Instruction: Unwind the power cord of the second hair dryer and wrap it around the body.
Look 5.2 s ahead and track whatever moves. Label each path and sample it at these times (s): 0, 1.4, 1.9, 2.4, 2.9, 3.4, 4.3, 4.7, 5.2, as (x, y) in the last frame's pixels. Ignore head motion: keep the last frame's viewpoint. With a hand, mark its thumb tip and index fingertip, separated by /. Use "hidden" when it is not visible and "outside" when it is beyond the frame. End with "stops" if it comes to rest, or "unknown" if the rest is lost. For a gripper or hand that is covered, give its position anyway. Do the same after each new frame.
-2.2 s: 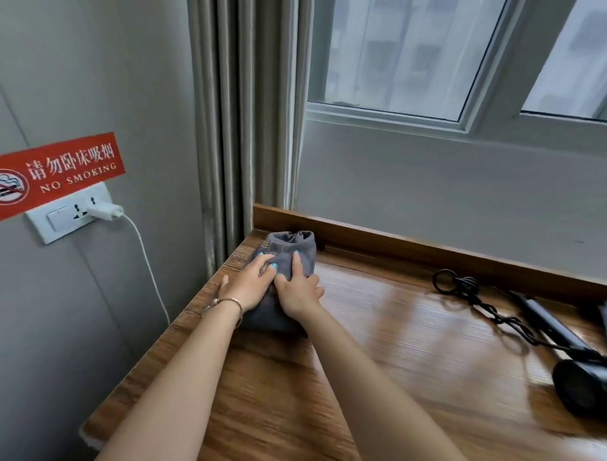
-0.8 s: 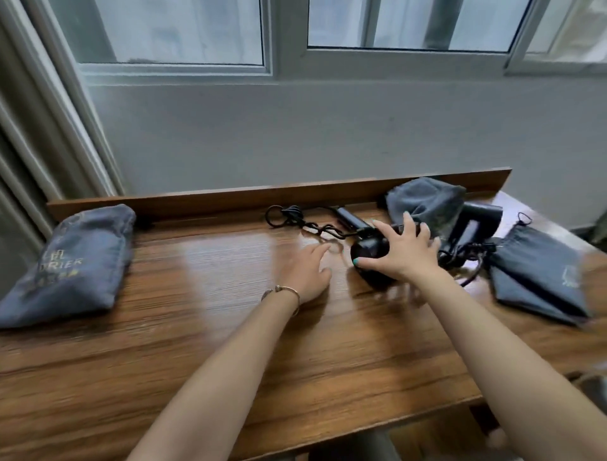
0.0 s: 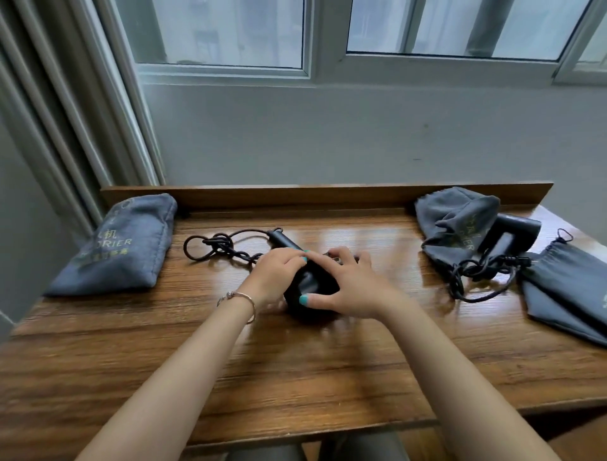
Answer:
black hair dryer with power cord: (305, 274) (309, 257) (309, 257) (309, 257) (309, 257) (309, 257) (326, 275) (330, 270) (318, 260)
empty gray drawstring bag: (457, 223) (372, 299) (325, 303) (356, 221) (358, 234) (359, 223) stops
left hand: (303, 257)/(312, 260) (336, 247)/(344, 238) (281, 251)/(281, 237) (308, 180)/(309, 180) (349, 256)/(348, 234) (313, 237)/(310, 246) (278, 283)/(280, 271) (276, 267)/(266, 248) (279, 273)/(264, 259)
right hand: (302, 296)/(307, 250) (367, 272)/(349, 268) (368, 269)/(377, 242) (401, 185)/(406, 189) (373, 251)/(382, 235) (334, 245)/(344, 238) (336, 306)/(349, 254) (280, 268)/(278, 258) (287, 263)/(286, 261)

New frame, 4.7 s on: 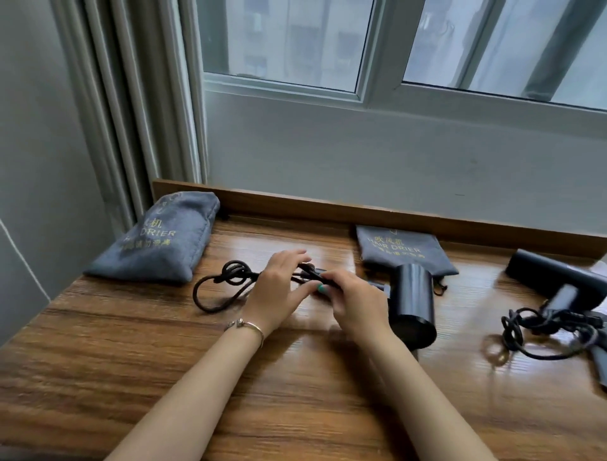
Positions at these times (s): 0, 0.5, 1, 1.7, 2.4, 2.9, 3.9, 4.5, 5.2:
black hair dryer with power cord: (387, 293) (380, 279) (382, 280) (372, 281) (371, 280) (365, 279) (377, 280) (401, 278) (392, 269)
left hand: (318, 281)/(308, 260) (322, 288)/(307, 271) (303, 279)/(304, 254) (317, 291)/(318, 261) (319, 289)/(315, 259) (335, 309)/(326, 252) (315, 279)/(310, 264) (317, 263)/(324, 245) (311, 268)/(313, 257)
right hand: (322, 284)/(319, 273) (332, 279)/(330, 277) (339, 278)/(339, 273) (326, 286)/(318, 278) (326, 286)/(332, 298) (330, 286)/(333, 292) (332, 278)/(337, 276) (352, 267)/(357, 263) (343, 275)/(344, 265)

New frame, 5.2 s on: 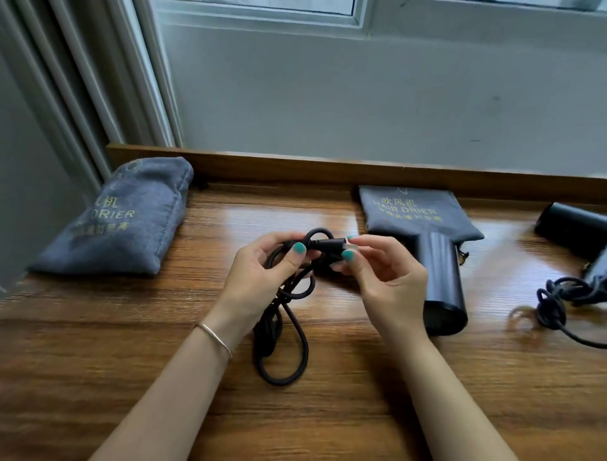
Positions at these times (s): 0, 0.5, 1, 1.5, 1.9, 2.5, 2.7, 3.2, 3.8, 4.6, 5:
black hair dryer with power cord: (419, 261) (422, 262) (408, 268) (409, 269) (417, 273) (420, 270) (417, 269) (415, 270) (350, 256) (357, 258) (356, 258)
left hand: (304, 250)/(306, 235) (308, 255)/(310, 233) (299, 243)/(304, 225) (317, 263)/(311, 232) (312, 259)/(316, 242) (310, 274)/(303, 211) (325, 280)/(300, 199) (320, 298)/(318, 213) (280, 245)/(265, 195) (265, 249)/(274, 248) (228, 225)/(236, 237)
right hand: (345, 255)/(347, 243) (347, 251)/(346, 252) (335, 260)/(342, 251) (326, 259)/(343, 248) (329, 264)/(332, 249) (344, 250)/(346, 245) (338, 249)/(339, 240) (332, 250)/(343, 238) (366, 236)/(368, 230) (387, 241)/(409, 206) (375, 246)/(398, 210)

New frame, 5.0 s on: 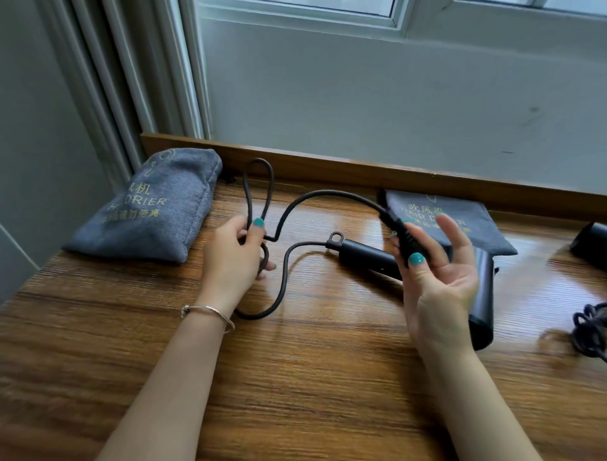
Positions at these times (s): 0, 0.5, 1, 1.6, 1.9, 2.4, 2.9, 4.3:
black hair dryer with power cord: (387, 263) (374, 262) (383, 267) (408, 281) (411, 276) (413, 274) (425, 275) (422, 267)
left hand: (258, 220)/(264, 233) (312, 234)/(313, 242) (332, 255)/(331, 250) (318, 244)/(329, 240) (283, 211)/(317, 235) (298, 251)/(306, 255) (274, 214)/(282, 199) (346, 258)/(325, 225)
right hand: (408, 253)/(435, 218) (383, 252)/(380, 231) (340, 264)/(362, 237) (387, 187)/(388, 192) (387, 216)/(388, 217) (384, 210)/(393, 246) (318, 278)/(329, 292) (351, 256)/(343, 246)

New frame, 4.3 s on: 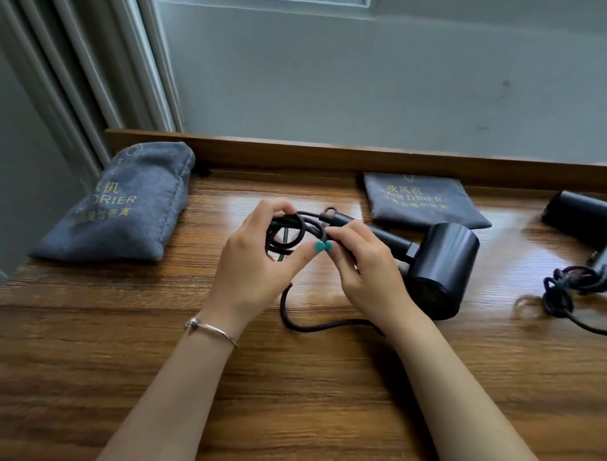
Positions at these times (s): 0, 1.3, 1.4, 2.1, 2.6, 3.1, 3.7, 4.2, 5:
left hand: (321, 242)/(298, 211) (329, 250)/(318, 217) (337, 258)/(328, 222) (320, 245)/(307, 206) (327, 260)/(323, 215) (300, 235)/(291, 226) (307, 231)/(297, 229) (285, 212)/(289, 228) (279, 217)/(272, 223)
right hand: (329, 240)/(320, 231) (326, 246)/(333, 249) (325, 244)/(332, 249) (341, 239)/(334, 233) (329, 234)/(319, 248) (299, 261)/(319, 223) (329, 241)/(325, 227) (337, 236)/(332, 226) (326, 237)/(330, 216)

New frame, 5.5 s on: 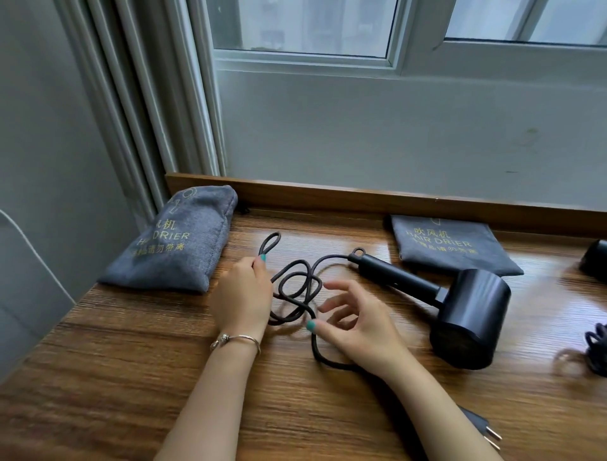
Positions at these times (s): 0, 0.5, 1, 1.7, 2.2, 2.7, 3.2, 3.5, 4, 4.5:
black hair dryer with power cord: (422, 289) (418, 288) (421, 292) (419, 300) (422, 300) (424, 297) (436, 300) (435, 296) (416, 268) (391, 274)
left hand: (254, 253)/(258, 263) (274, 266)/(278, 246) (262, 325)/(266, 280) (170, 283)/(191, 273) (138, 273)/(143, 257) (173, 316)/(176, 290) (267, 267)/(283, 266) (350, 309)/(352, 303) (379, 279)/(363, 249) (354, 286)/(341, 264)
right hand: (307, 326)/(320, 289) (295, 340)/(304, 286) (289, 338)/(292, 281) (314, 264)/(316, 278) (254, 302)/(279, 302) (289, 351)/(293, 290) (393, 297)/(404, 273) (452, 299)/(514, 312) (423, 297)/(463, 247) (421, 280)/(427, 244)

